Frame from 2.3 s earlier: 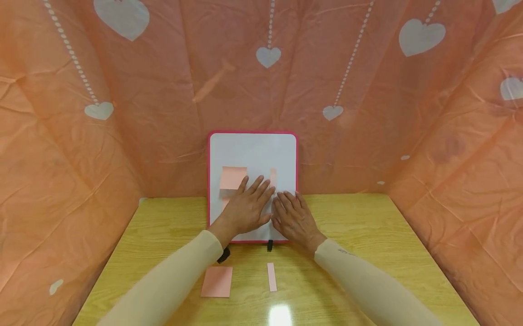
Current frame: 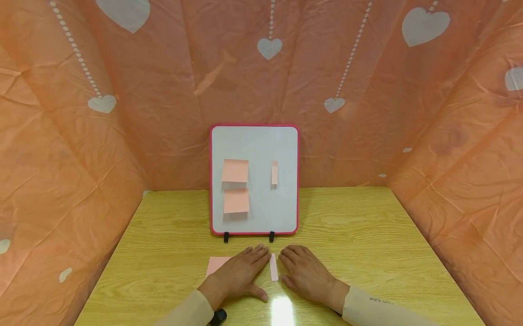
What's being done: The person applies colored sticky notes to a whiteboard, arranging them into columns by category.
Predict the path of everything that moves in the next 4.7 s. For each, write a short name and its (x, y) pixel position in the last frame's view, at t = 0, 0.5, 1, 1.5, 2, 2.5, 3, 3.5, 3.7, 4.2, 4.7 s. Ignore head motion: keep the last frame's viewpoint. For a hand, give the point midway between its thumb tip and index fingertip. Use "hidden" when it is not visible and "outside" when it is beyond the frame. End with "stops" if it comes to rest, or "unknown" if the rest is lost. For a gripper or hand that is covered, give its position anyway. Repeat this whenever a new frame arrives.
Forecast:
right hand: (277, 268) (274, 279) (273, 283) (273, 282) (273, 278) (272, 278) (273, 269) stops

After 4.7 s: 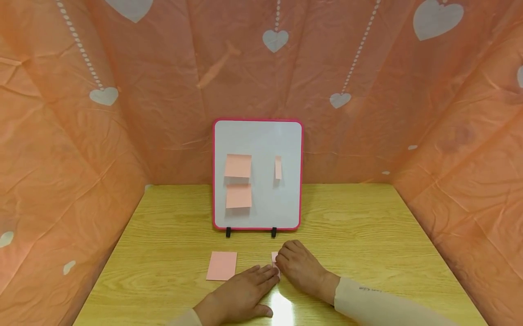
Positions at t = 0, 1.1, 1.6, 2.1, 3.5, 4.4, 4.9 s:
narrow pink sticky note: (275, 261) (278, 252) (281, 207) (280, 193) stops
right hand: (275, 264) (279, 244) (282, 210) (280, 194) (276, 196) (276, 199) (275, 202)

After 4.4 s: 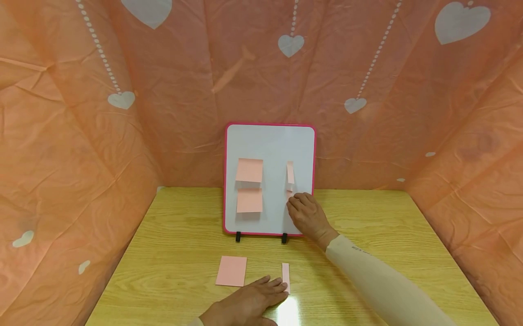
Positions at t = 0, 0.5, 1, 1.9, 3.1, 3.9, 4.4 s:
left hand: (281, 309) (281, 309) (282, 307) (280, 234) (283, 206) (284, 203) (280, 202)
right hand: (288, 204) (286, 207) (285, 212) (286, 216) stops

